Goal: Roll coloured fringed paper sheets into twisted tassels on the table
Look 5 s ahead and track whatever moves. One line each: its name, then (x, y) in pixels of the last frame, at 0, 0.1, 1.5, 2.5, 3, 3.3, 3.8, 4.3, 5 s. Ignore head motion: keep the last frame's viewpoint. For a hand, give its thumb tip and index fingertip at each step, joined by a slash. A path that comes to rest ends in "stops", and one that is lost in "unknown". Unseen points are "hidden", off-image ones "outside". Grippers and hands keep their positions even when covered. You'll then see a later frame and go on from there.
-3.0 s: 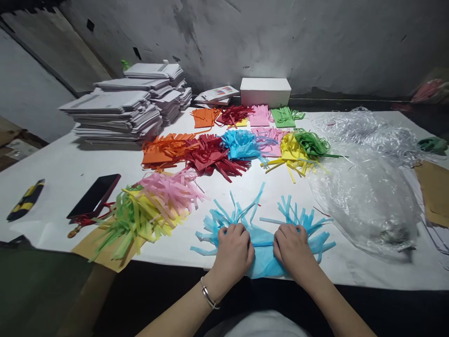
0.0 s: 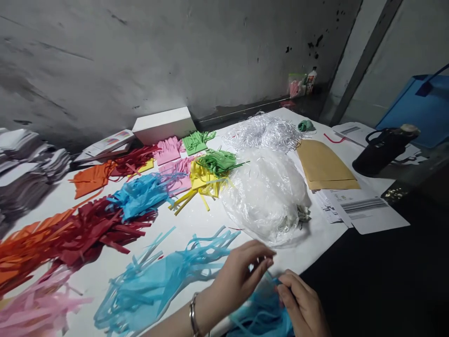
light blue fringed paper sheet: (267, 304) (271, 301) (251, 303) outside outside outside outside stops
light blue fringed paper sheet: (161, 279) (161, 279) (161, 279) (161, 279) (161, 279) (161, 279) (161, 294) (170, 306) (157, 314)
left hand: (272, 259)/(276, 261) (276, 240)/(281, 242) (227, 308)/(230, 300) outside outside outside outside (135, 329)/(139, 307) outside/(143, 323)
right hand: (281, 284)/(276, 299) (284, 280)/(281, 297) (239, 307)/(234, 323) outside outside outside (170, 305)/(166, 314) (177, 334)/(169, 336) outside

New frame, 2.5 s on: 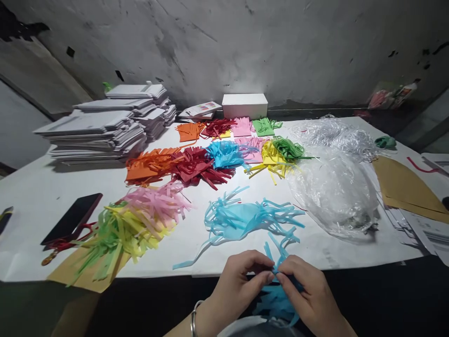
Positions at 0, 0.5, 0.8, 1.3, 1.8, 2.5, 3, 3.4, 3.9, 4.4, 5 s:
light blue fringed paper sheet: (275, 281) (260, 283) (245, 278) (167, 219) stops
light blue fringed paper sheet: (244, 218) (244, 218) (244, 218) (241, 222) (247, 232) (244, 231) (246, 237) (246, 239) (245, 232) (241, 230) (244, 239)
left hand: (273, 275)/(275, 272) (255, 269)/(252, 283) (224, 272)/(226, 284) (126, 212)/(120, 205) (227, 233)/(227, 223) (228, 241)/(242, 229) (229, 250)/(247, 239) (229, 256)/(242, 249) (231, 225)/(230, 232) (231, 225)/(229, 227) (228, 243)/(231, 248)
right hand: (282, 276)/(278, 285) (258, 277)/(250, 274) (245, 280)/(237, 280) (254, 229)/(247, 234) (260, 247)/(253, 247) (245, 264)/(233, 255) (319, 232)/(331, 215) (258, 252)/(250, 249) (253, 220)/(258, 230) (248, 235)/(242, 235) (258, 237)/(255, 241)

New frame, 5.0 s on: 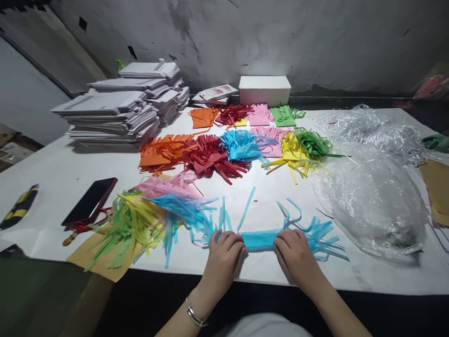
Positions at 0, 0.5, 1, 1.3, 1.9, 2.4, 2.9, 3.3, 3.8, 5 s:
light blue fringed paper sheet: (260, 241) (258, 236) (257, 241) (260, 243) (256, 242) (255, 243) (264, 241) (264, 240) (306, 276) (385, 289)
left hand: (243, 245)/(247, 250) (242, 230)/(238, 236) (250, 243)/(253, 243) (248, 246)/(249, 251) (246, 240)/(250, 243) (252, 242)/(252, 246) (247, 238)/(251, 243) (259, 241)/(261, 249) (312, 274)/(303, 281) (363, 229)/(362, 238)
right hand: (276, 242)/(272, 245) (275, 228)/(277, 233) (262, 243)/(261, 245) (272, 240)/(271, 243) (266, 238)/(263, 239) (265, 240)/(261, 246) (278, 236)/(277, 241) (271, 241)/(269, 247) (318, 271)/(312, 271) (406, 295)/(394, 304)

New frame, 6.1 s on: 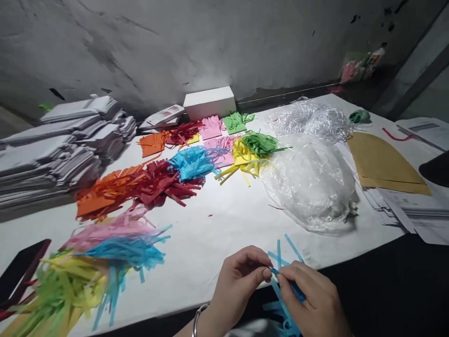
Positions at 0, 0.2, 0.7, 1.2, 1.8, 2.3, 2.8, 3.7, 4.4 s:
light blue fringed paper sheet: (282, 286) (270, 296) (251, 319) (248, 319) (245, 319) (245, 311) (234, 311) (165, 280) (107, 267)
left hand: (273, 271)/(269, 266) (255, 287)/(253, 286) (232, 318)/(234, 319) (228, 321)/(231, 320) (227, 315)/(231, 310) (228, 306)/(232, 299) (212, 301)/(217, 308) unknown
right hand: (283, 275)/(279, 283) (268, 289)/(263, 300) (246, 322)/outside (243, 324)/(237, 332) (239, 317)/(234, 328) (240, 303)/(237, 314) (220, 306)/(214, 298) (149, 278)/(152, 273) (196, 170)/(193, 163)

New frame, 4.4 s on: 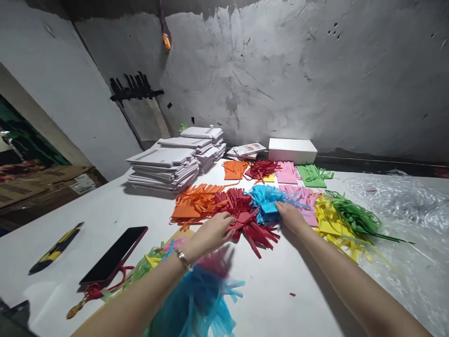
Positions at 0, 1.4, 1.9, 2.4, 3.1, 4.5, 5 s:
stack of dark red fringed paper: (242, 215) (237, 202) (244, 204) (245, 207) (245, 209) (246, 199) (246, 199)
stack of blue fringed paper: (269, 201) (279, 206) stops
left hand: (232, 229)/(236, 224) (225, 180)/(230, 182) (229, 250)/(234, 236) (221, 226)/(221, 228) (230, 221)/(234, 220) unknown
right hand: (276, 212)/(275, 204) (242, 183)/(243, 183) (253, 218)/(253, 213) (249, 226)/(249, 225) (259, 224)/(255, 225) outside outside

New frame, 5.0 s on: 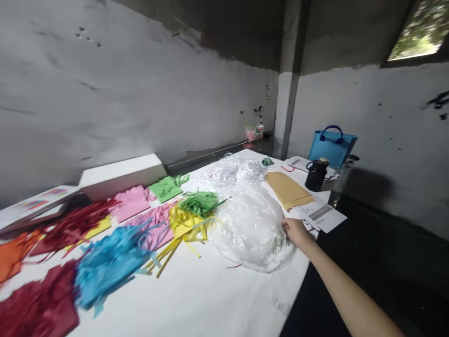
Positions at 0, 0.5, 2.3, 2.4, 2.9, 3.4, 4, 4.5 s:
stack of dark red fringed paper: (39, 307) (39, 307) (35, 332) (28, 336) (45, 328) (47, 328) outside (5, 318)
dark red fringed paper sheet: hidden hidden hidden hidden hidden hidden (78, 335) outside

